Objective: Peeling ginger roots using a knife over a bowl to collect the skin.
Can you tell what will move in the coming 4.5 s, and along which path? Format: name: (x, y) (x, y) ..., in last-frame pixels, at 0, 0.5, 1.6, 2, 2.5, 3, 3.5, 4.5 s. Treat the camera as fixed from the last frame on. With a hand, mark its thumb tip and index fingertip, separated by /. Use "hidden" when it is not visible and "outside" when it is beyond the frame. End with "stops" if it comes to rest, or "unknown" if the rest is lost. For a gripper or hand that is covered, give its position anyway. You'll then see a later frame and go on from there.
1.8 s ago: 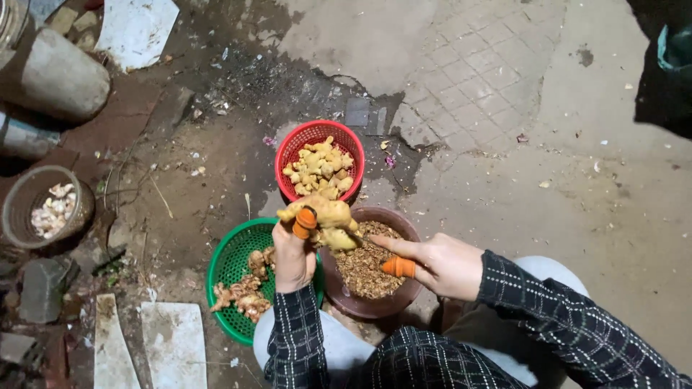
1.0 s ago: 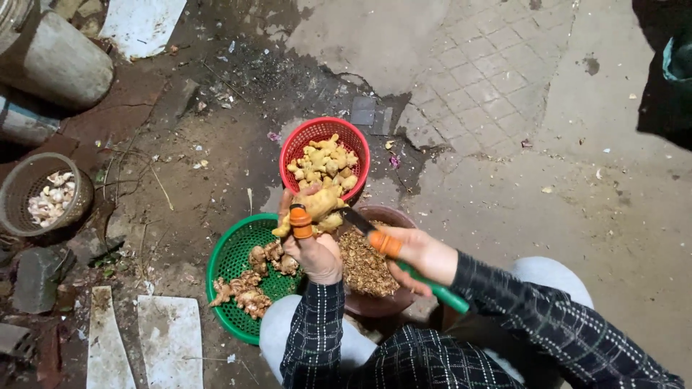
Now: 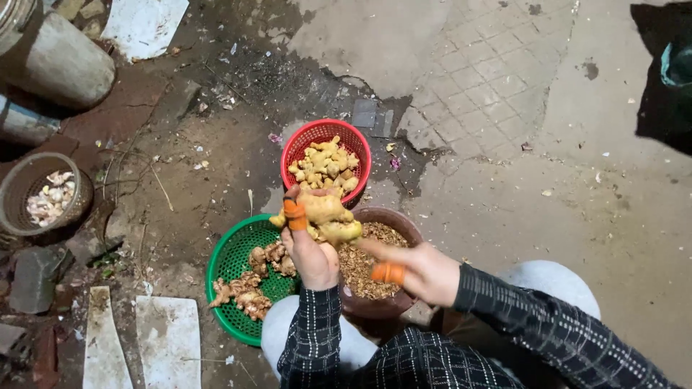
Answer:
knife with green handle: (398, 267) (398, 259) (400, 256) (402, 250) (399, 255) (390, 256) (422, 237) (408, 261)
left hand: (288, 205)/(296, 188) (290, 218)/(295, 195) (305, 201)/(317, 185) (296, 206)/(311, 190) (315, 201)/(323, 190) (291, 213)/(297, 197) (279, 218)/(296, 199) (282, 221)/(303, 206)
right hand: (382, 267)/(357, 237) (381, 262)/(363, 230) (386, 268)/(368, 240) (386, 257)/(370, 237) (386, 262)/(371, 237) (376, 252)/(367, 233) (413, 239)/(395, 213) (398, 273)/(377, 234)

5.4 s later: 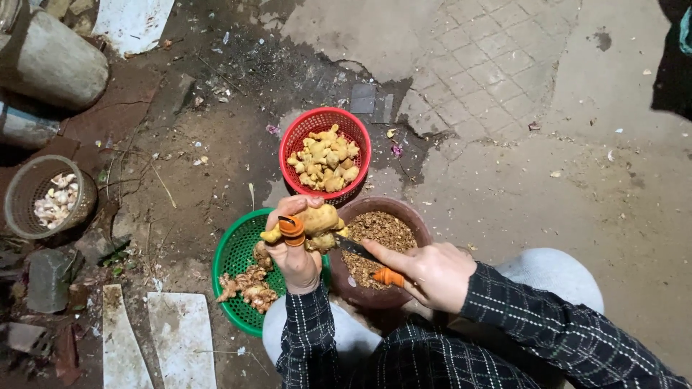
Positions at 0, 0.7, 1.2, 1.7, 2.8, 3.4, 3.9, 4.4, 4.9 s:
large yellow ginger root: (314, 225) (303, 223) (308, 232) (312, 235) (298, 246) (313, 247) (308, 239) (320, 242) (327, 225)
knife with green handle: (391, 267) (407, 230) (388, 266) (385, 268) (382, 281) (387, 271) (384, 281) (387, 270) (410, 244)
left hand: (285, 223)/(303, 205) (250, 211)/(277, 194) (272, 204)/(295, 188) (284, 204)/(306, 191) (278, 263)/(288, 229) (311, 260)/(313, 232) (293, 240)/(295, 220) (318, 252)/(318, 230) (290, 197)/(313, 189)
right hand: (389, 275)/(367, 237) (401, 242)/(387, 208) (394, 277)/(363, 251) (392, 279)/(362, 257) (394, 290)/(361, 260) (397, 281)/(364, 250) (399, 290)/(365, 261) (401, 280)/(364, 246) (388, 261)/(383, 207)

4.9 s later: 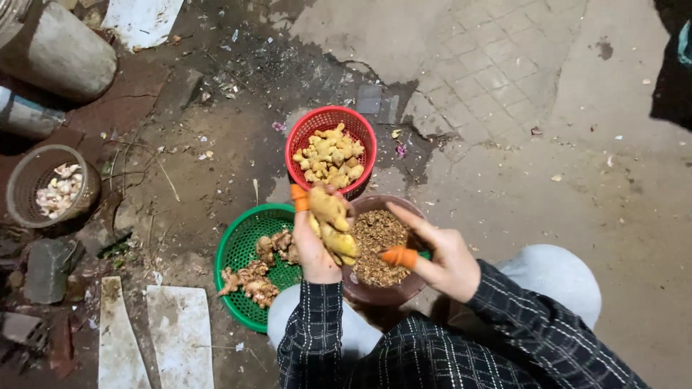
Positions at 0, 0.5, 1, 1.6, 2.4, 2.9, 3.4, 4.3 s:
large yellow ginger root: (332, 223) (392, 205) (370, 203) (365, 210) (365, 221) (361, 225) (358, 228) (337, 232)
knife with green handle: (416, 242) (423, 214) (450, 222) (438, 229) (425, 221) (414, 231) (409, 235) (400, 247)
left hand: (297, 194)/(319, 186) (353, 212)/(376, 189) (343, 209)/(340, 196) (343, 213)/(358, 200) (345, 218)/(353, 204) (342, 226)/(369, 226) (374, 251)/(363, 225) (354, 247)/(345, 243)
right hand: (394, 258)/(390, 204) (396, 214)/(399, 186) (449, 204)/(430, 172) (422, 234)/(407, 182) (419, 221)/(392, 189) (398, 239)/(385, 188) (390, 245)/(386, 189) (399, 252)/(380, 217)

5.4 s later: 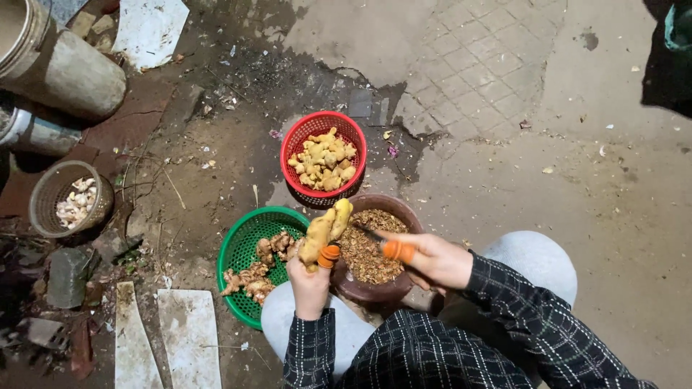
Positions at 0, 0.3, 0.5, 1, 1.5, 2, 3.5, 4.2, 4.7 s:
large yellow ginger root: (324, 230) (332, 235) (333, 235) (335, 232) (333, 233) (332, 236) (336, 239) (333, 243) (331, 245)
knife with green handle: (400, 247) (395, 246) (395, 244) (391, 246) (389, 272) (386, 275) (370, 318) (384, 274) (387, 276)
left hand: (340, 245)/(332, 241) (354, 253)/(339, 247) (354, 252)/(337, 246) (316, 235)/(315, 230) (312, 235)/(318, 218) (311, 234)/(319, 214) (318, 236)/(317, 225) (322, 235)/(332, 242) (320, 234)/(340, 230)
right hand: (392, 246)/(373, 230) (383, 246)/(368, 231) (386, 246)/(371, 230) (372, 237)/(370, 244) (384, 282)/(369, 265) (380, 284)/(366, 257) (365, 332)/(342, 316) (374, 280)/(358, 259) (382, 286)/(376, 270)

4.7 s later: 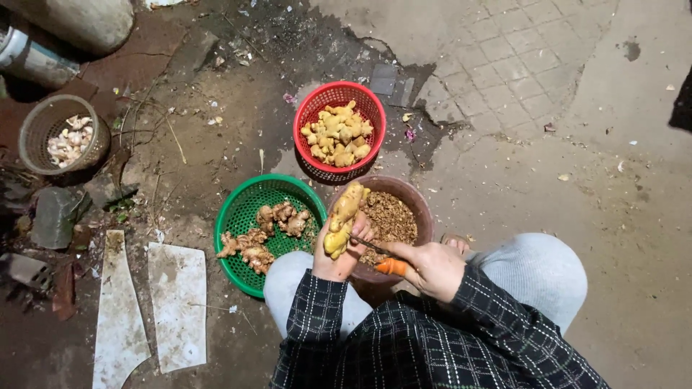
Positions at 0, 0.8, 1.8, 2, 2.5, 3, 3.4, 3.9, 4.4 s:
large yellow ginger root: (344, 218) (334, 212) (330, 218) (326, 213) (343, 223) (329, 227) (333, 226) (341, 227) (333, 230)
knife with green handle: (397, 258) (396, 262) (397, 256) (409, 248) (394, 234) (393, 254) (383, 263) (387, 261) (381, 265)
left hand: (333, 205)/(356, 204) (325, 210)/(319, 207) (331, 227)/(320, 217) (308, 204)/(319, 196) (309, 207)/(340, 193) (305, 227)/(332, 216) (295, 257)/(336, 215) (292, 217)/(336, 209) (279, 230)/(325, 213)
right hand: (391, 268)/(386, 250) (384, 268)/(377, 255) (394, 265)/(390, 247) (396, 251)/(397, 239) (376, 237)/(373, 234) (393, 260)/(387, 242) (371, 269)/(375, 270) (383, 267)/(392, 262) (373, 274)/(379, 270)

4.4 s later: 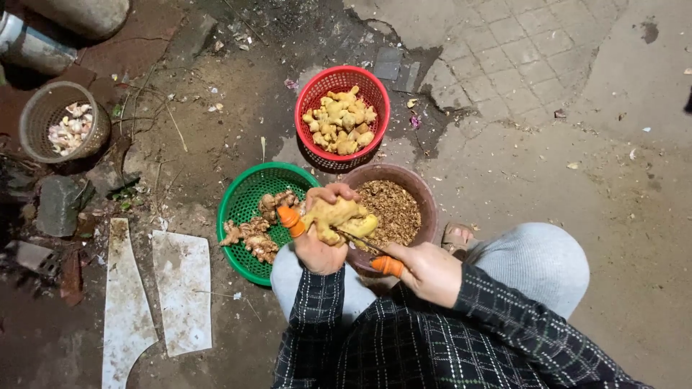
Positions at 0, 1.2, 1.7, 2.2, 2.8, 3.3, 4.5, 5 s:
left hand: (283, 220)/(330, 202) (301, 212)/(330, 203) (280, 228)/(328, 207) (323, 216)/(337, 207) (286, 211)/(327, 202) (282, 207)/(331, 202) (290, 204)/(336, 203) (283, 218)/(332, 206)
right hand: (380, 265)/(386, 260) (397, 254)/(390, 240) (377, 269)/(386, 271) (392, 257)/(388, 247) (390, 262)/(392, 253) (403, 247)/(402, 241) (404, 255)/(404, 250) (390, 273)/(385, 287)

